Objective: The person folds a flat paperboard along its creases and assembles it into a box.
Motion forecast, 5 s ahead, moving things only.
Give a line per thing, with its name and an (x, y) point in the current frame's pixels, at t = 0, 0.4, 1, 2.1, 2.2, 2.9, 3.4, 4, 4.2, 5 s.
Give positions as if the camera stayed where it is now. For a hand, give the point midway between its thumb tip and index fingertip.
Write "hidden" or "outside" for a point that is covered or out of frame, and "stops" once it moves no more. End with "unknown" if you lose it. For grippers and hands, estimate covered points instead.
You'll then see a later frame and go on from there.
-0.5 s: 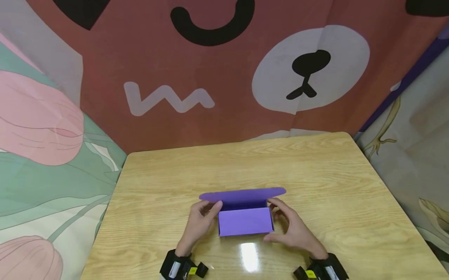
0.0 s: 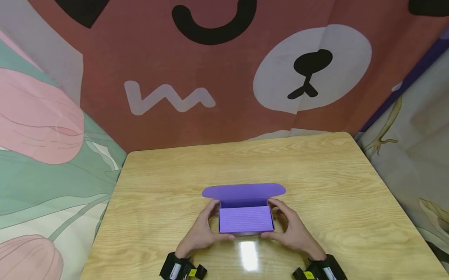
left hand: (230, 220) (231, 219) (231, 219) (232, 217) (226, 214) (216, 202) (217, 201) stops
right hand: (267, 218) (268, 218) (267, 220) (267, 217) (272, 213) (274, 191) (276, 195) (276, 196) stops

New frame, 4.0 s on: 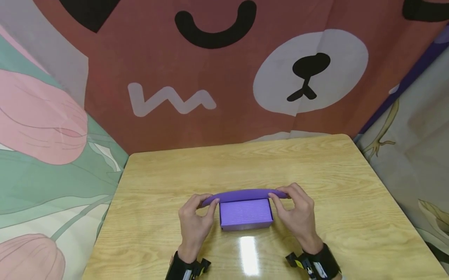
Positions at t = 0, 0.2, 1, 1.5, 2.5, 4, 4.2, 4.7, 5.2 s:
left hand: (217, 200) (217, 200) (220, 200) (223, 198) (224, 200) (225, 205) (225, 205) (226, 205) (225, 210)
right hand: (276, 196) (275, 198) (274, 199) (271, 195) (271, 197) (271, 202) stops

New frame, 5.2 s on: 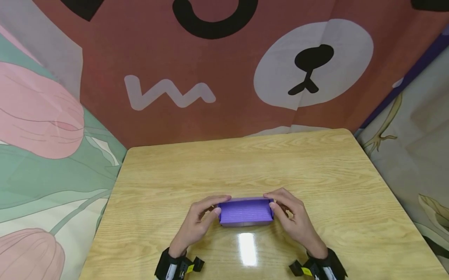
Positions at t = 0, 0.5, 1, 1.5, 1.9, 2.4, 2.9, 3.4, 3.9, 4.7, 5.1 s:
left hand: (225, 205) (225, 209) (226, 213) (226, 215) (227, 218) (225, 203) (227, 207) stops
right hand: (271, 201) (271, 204) (271, 209) (272, 212) (272, 213) (271, 201) (270, 203) stops

